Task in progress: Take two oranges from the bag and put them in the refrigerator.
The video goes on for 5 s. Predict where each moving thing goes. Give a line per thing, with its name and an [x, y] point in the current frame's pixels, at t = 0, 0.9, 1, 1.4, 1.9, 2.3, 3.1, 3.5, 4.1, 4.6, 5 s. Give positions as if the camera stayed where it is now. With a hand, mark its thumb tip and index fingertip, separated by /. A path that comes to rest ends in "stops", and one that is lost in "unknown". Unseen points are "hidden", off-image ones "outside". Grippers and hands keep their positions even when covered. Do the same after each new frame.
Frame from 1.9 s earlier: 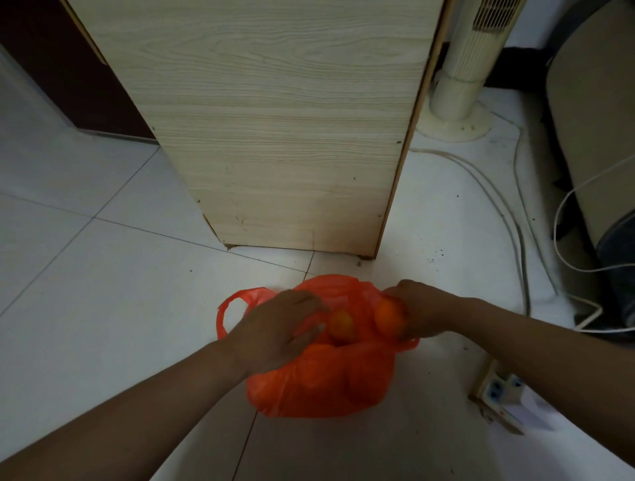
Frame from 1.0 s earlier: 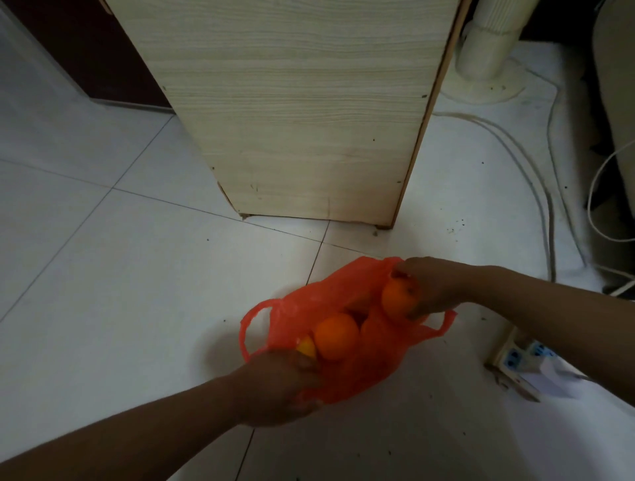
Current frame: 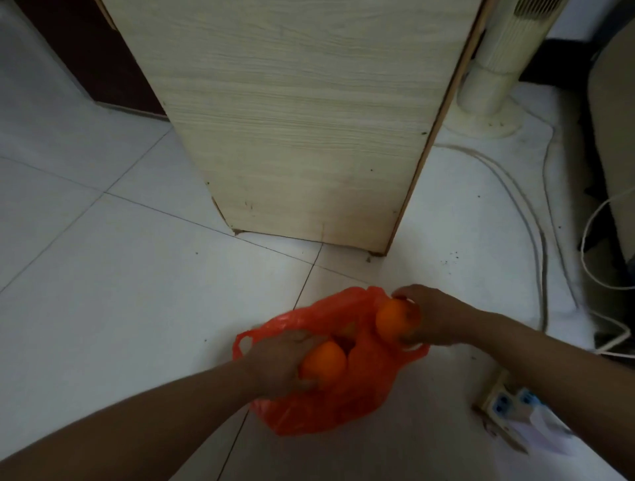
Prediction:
orange with a dark stem spot: [397, 320] [352, 297] [354, 297] [363, 271] hidden hidden hidden hidden hidden hidden hidden
bright orange: [322, 364] [281, 280] [276, 270] [288, 258] hidden hidden hidden hidden hidden hidden hidden
left hand: [320, 384]/[330, 329] [290, 296]/[273, 254] [288, 283]/[268, 245] [303, 283]/[280, 233] unknown
right hand: [394, 336]/[388, 293] [350, 309]/[344, 262] [352, 310]/[346, 263] [358, 281]/[355, 239] unknown

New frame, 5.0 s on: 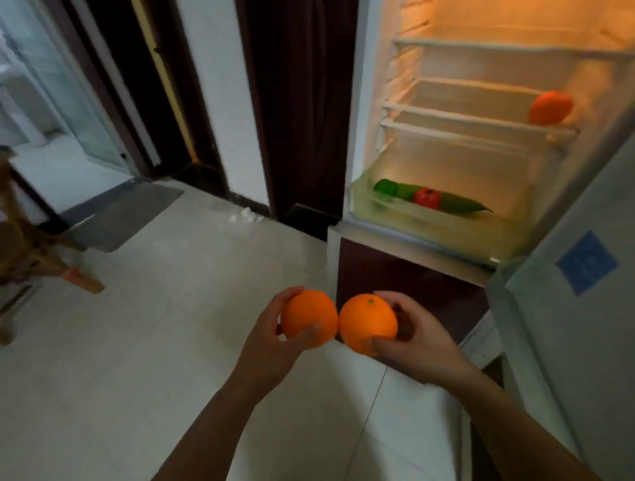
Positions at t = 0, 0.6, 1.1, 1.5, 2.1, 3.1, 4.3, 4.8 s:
orange with a dark stem spot: [368, 323] [457, 204] [499, 127] [531, 123] [545, 113] [550, 109] [558, 107] [558, 107]
bright orange: [310, 318] [390, 190] [446, 120] [485, 102] [504, 102] [509, 101] [517, 97] [517, 97]
left hand: [322, 326]/[302, 284] [400, 193]/[391, 165] [453, 128]/[447, 95] [491, 108]/[490, 77] [505, 114]/[513, 73] [499, 114]/[512, 77] [495, 113]/[501, 86] [431, 151]/[435, 153]
right hand: [367, 344]/[372, 293] [450, 207]/[468, 186] [496, 123]/[518, 105] [523, 116]/[559, 100] [527, 108]/[576, 92] [534, 120]/[564, 87] [524, 123]/[558, 103] [457, 181]/[472, 167]

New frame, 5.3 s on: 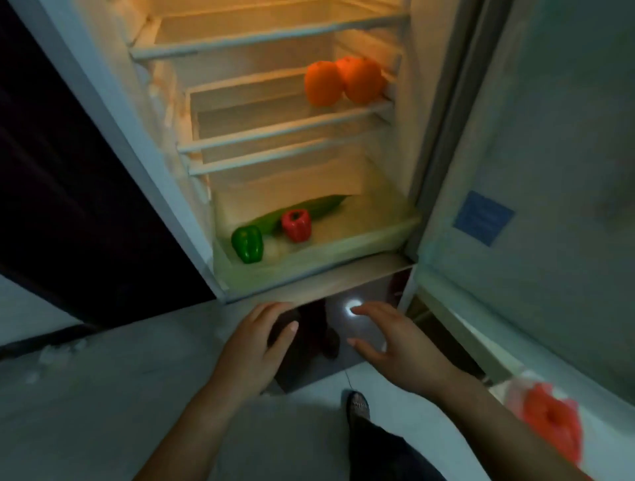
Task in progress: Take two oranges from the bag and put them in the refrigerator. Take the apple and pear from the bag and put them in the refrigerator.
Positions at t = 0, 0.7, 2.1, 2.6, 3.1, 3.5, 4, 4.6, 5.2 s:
red plastic bag: [551, 422] [551, 422] [551, 422] [551, 422] [551, 422] [551, 422] [556, 428] [560, 438] [572, 436]
left hand: [300, 323]/[298, 301] outside/[558, 457] outside outside outside/[632, 414] [574, 429]/[560, 421] [568, 439]/[544, 423] [587, 458]/[541, 439] [575, 446]/[551, 422]
right hand: [347, 338]/[348, 302] outside outside outside outside [581, 420]/[569, 414] [570, 411]/[553, 396] [580, 433]/[560, 419] [574, 415]/[558, 404]

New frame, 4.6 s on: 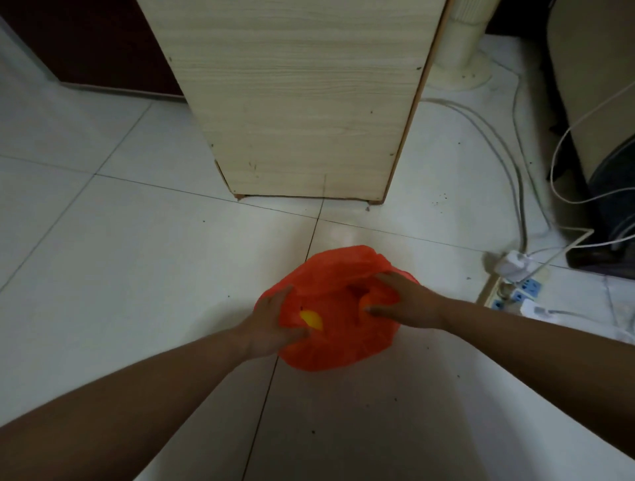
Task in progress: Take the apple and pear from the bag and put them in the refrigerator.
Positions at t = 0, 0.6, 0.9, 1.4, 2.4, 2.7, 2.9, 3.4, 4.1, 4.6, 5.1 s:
red plastic bag: [335, 308] [345, 305] [348, 312] [342, 310] [356, 312] [354, 310] [355, 309] [351, 306] [355, 312] stops
yellow apple: [311, 319] [311, 319] [311, 319] [311, 319] [341, 306] [341, 298] [344, 300] [343, 296] [329, 239] [326, 298] [301, 304]
left hand: [313, 333]/[291, 281] [315, 306]/[312, 248] [303, 328]/[305, 274] [311, 308]/[290, 266] [321, 317]/[306, 262] [305, 312]/[313, 264] [304, 314]/[309, 264] [300, 303]/[304, 260] [323, 222]/[319, 225] [334, 318]/[338, 269] [311, 320]/[311, 275]
right hand: [360, 306]/[354, 276] [368, 264]/[361, 237] [362, 283]/[364, 260] [350, 269]/[345, 242] [351, 315]/[339, 283] [355, 312]/[334, 276] [353, 310]/[333, 271] [354, 312]/[331, 272] [336, 262]/[345, 209] [401, 282]/[402, 244] [393, 330]/[390, 276]

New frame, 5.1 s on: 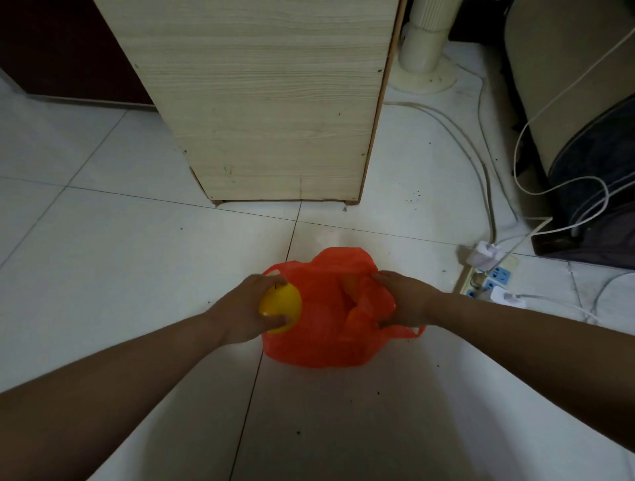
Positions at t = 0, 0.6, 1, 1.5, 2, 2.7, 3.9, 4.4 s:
red plastic bag: [331, 309] [312, 331] [318, 322] stops
yellow apple: [281, 305] [276, 299] [272, 294] [258, 293] [253, 289] [274, 273] [233, 201] hidden
brownish-yellow pear: [350, 288] [350, 288] [350, 288] [300, 310] [296, 301] [308, 244] [328, 189] hidden
left hand: [289, 319]/[288, 275] [285, 316]/[283, 273] [280, 312]/[277, 269] [267, 308]/[263, 265] [263, 303]/[254, 261] [288, 296]/[273, 220] [257, 207]/[206, 152] unknown
right hand: [371, 324]/[366, 272] [354, 334]/[337, 280] [332, 292]/[323, 253] [304, 310]/[296, 288] [307, 307]/[296, 283] [315, 253]/[315, 218] [336, 214]/[335, 156] unknown

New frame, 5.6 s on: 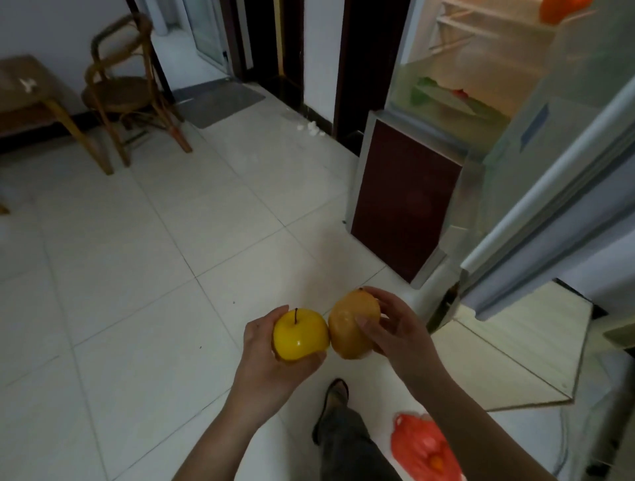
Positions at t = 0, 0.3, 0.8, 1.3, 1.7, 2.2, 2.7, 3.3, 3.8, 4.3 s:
yellow apple: [301, 335] [295, 225] [305, 114] [363, 64] [423, 58] [480, 13] [537, 2] [552, 6] [559, 6] [559, 7]
brownish-yellow pear: [354, 324] [338, 217] [338, 108] [388, 65] [447, 63] [497, 53] [518, 54] [519, 55] [519, 58] [499, 70]
left hand: [325, 358]/[290, 305] [314, 235]/[291, 201] [318, 112]/[298, 95] [362, 58]/[367, 47] [423, 57]/[431, 41] [480, 14]/outside [530, 6]/outside [550, 8]/outside [555, 12]/outside [469, 46]/[476, 29]
right hand: [358, 321]/[362, 289] [344, 212]/[347, 195] [343, 100]/[348, 93] [377, 70]/[402, 54] [437, 66]/[463, 52] [488, 56]/[515, 42] [508, 60]/[540, 44] [509, 61]/[542, 44] [510, 63]/[543, 47] [491, 74]/[521, 62]

